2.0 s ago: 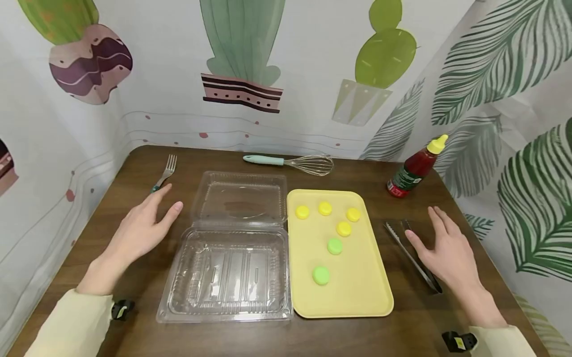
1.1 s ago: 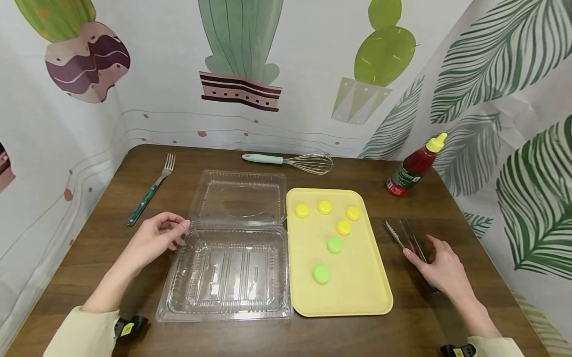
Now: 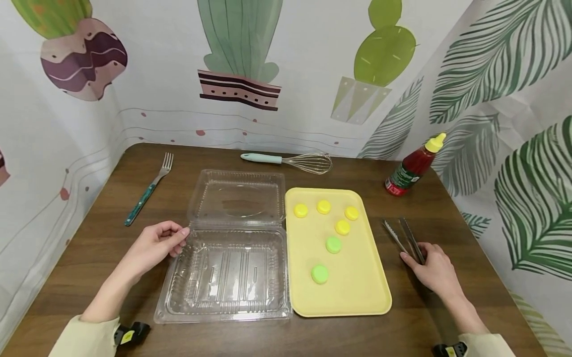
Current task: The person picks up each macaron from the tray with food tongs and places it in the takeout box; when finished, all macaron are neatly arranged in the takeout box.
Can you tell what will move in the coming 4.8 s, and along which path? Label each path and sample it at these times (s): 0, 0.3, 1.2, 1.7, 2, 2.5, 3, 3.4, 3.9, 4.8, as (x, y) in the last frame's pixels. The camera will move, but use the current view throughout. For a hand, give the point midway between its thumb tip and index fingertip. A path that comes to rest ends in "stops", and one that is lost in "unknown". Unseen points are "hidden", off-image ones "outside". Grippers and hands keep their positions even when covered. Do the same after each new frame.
metal food tongs: (409, 250) (410, 249) (417, 232) (421, 221) (417, 214) (398, 208) (387, 214) (380, 217) stops
right hand: (413, 251) (413, 251) (422, 238) (427, 227) (421, 219) (403, 215) (390, 219) (384, 222) stops

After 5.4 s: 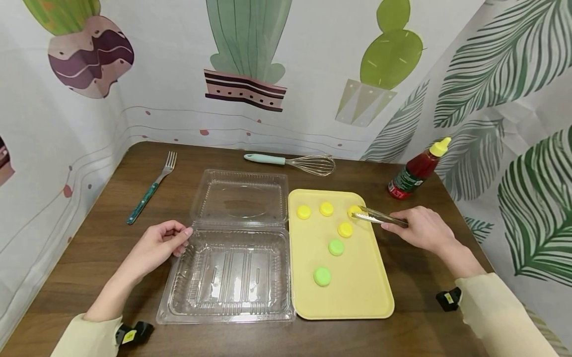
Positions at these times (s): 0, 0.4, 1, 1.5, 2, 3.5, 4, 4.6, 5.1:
metal food tongs: (383, 219) (379, 211) (354, 204) (323, 207) (289, 216) (239, 252) (239, 252) (239, 252) (248, 243)
yellow macaron: (355, 212) (350, 205) (324, 200) (290, 205) (257, 216) (212, 257) stops
right hand: (386, 223) (384, 217) (360, 212) (329, 214) (301, 224) (252, 256) (251, 257) (250, 256) (259, 245)

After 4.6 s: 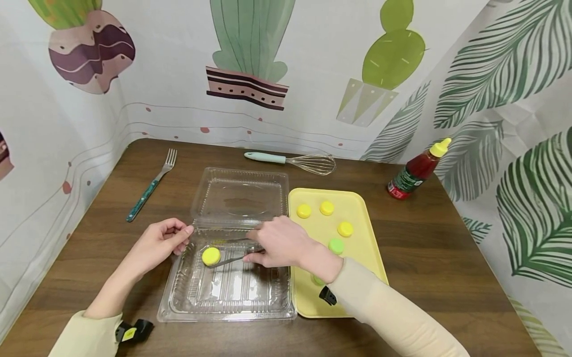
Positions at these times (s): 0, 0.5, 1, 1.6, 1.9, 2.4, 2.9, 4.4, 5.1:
metal food tongs: (240, 250) (249, 241) (285, 221) (339, 209) (356, 213) (372, 226) (372, 235) (374, 232) (365, 221)
yellow macaron: (345, 229) (345, 229) (345, 229) (345, 229) (345, 229) (345, 229) (345, 229) (346, 227) (337, 215)
right hand: (251, 254) (260, 243) (290, 228) (345, 215) (363, 222) (379, 235) (379, 244) (381, 243) (370, 229)

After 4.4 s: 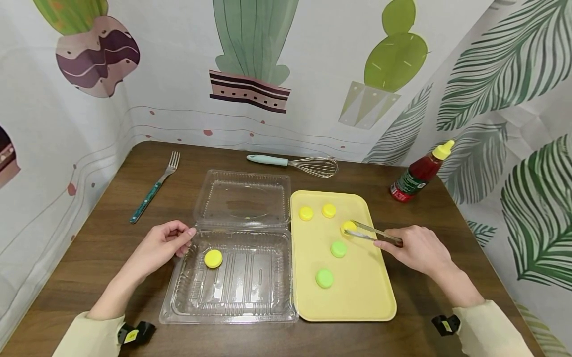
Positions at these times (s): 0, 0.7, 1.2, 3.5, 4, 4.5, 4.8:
metal food tongs: (376, 235) (368, 223) (349, 220) (264, 251) stops
yellow macaron: (349, 229) (339, 217) (320, 215) (239, 257) stops
right hand: (383, 246) (373, 232) (359, 230) (279, 255) stops

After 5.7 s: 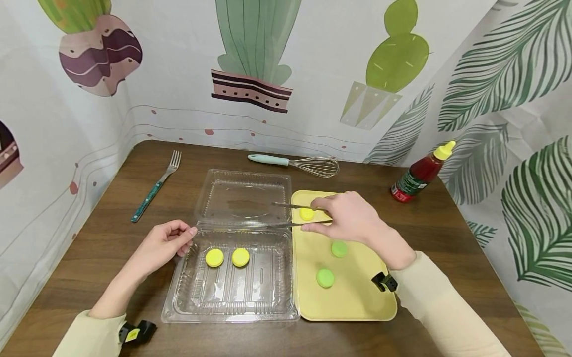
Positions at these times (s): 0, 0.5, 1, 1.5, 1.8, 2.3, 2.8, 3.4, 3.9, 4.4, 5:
metal food tongs: (304, 216) (333, 203) (350, 205) (355, 212) (354, 213) (355, 213) (355, 213) (357, 213) (357, 211) (349, 212) (327, 225)
yellow macaron: (330, 210) (330, 210) (330, 210) (330, 210) (330, 210) (330, 210) (330, 210) (331, 210) (330, 207) (321, 209) (296, 225)
right hand: (310, 223) (337, 209) (354, 210) (360, 217) (360, 218) (361, 219) (360, 220) (361, 219) (365, 220) (359, 221) (337, 233)

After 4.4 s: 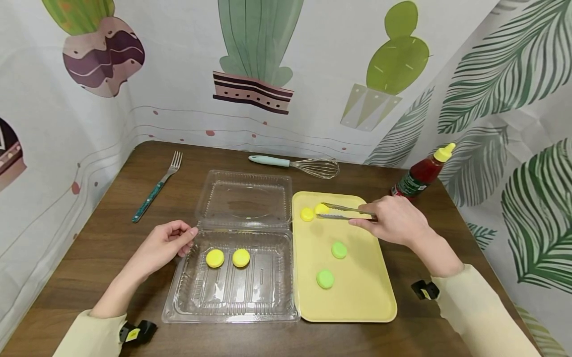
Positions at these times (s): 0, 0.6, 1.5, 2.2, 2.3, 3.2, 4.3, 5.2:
metal food tongs: (349, 213) (327, 225) (297, 244) (289, 251) (289, 250) (289, 252) (305, 239) (356, 239)
yellow macaron: (322, 210) (296, 225) (266, 249) (264, 256) stops
right hand: (359, 222) (337, 233) (310, 253) (302, 258) (302, 258) (301, 259) (314, 245) (362, 244)

